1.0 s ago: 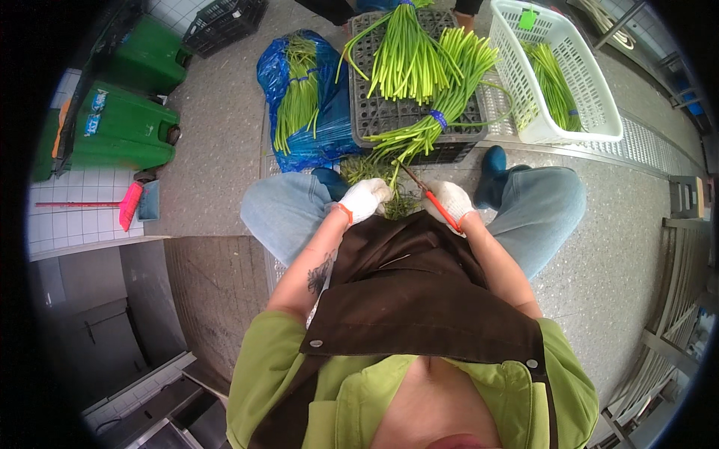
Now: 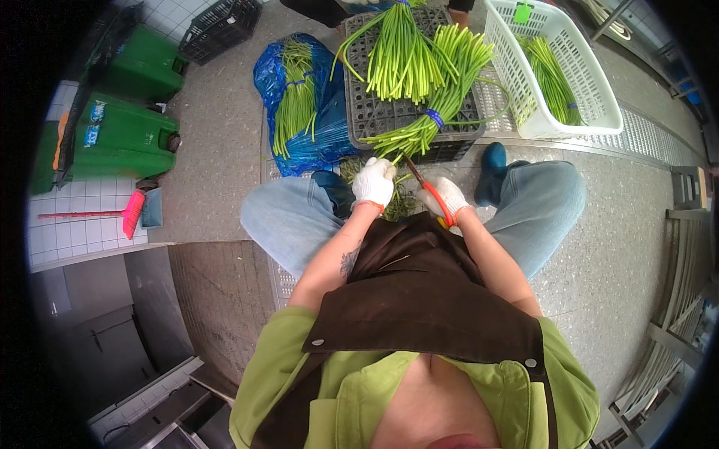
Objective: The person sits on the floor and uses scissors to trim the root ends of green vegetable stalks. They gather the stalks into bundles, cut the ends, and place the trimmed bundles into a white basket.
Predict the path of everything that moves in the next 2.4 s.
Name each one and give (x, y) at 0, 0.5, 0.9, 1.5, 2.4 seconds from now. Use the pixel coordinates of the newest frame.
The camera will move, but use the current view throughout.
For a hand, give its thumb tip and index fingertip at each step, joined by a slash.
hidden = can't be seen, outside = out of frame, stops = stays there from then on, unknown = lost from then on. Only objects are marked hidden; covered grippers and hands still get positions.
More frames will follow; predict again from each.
red-handled scissors: (426, 185) (433, 204) (426, 202) (436, 196) (471, 142)
bundle of green stalks with a blue band: (444, 104) (445, 102) (448, 88) (438, 114) (386, 64)
left hand: (391, 168)/(388, 168) (428, 140)/(405, 114) (435, 118)/(437, 107) (361, 159)/(345, 156) (339, 97)/(364, 86)
right hand: (418, 194)/(421, 195) (432, 205)/(438, 207) (426, 200)/(432, 205) (435, 196)/(443, 199) (455, 140)/(460, 140)

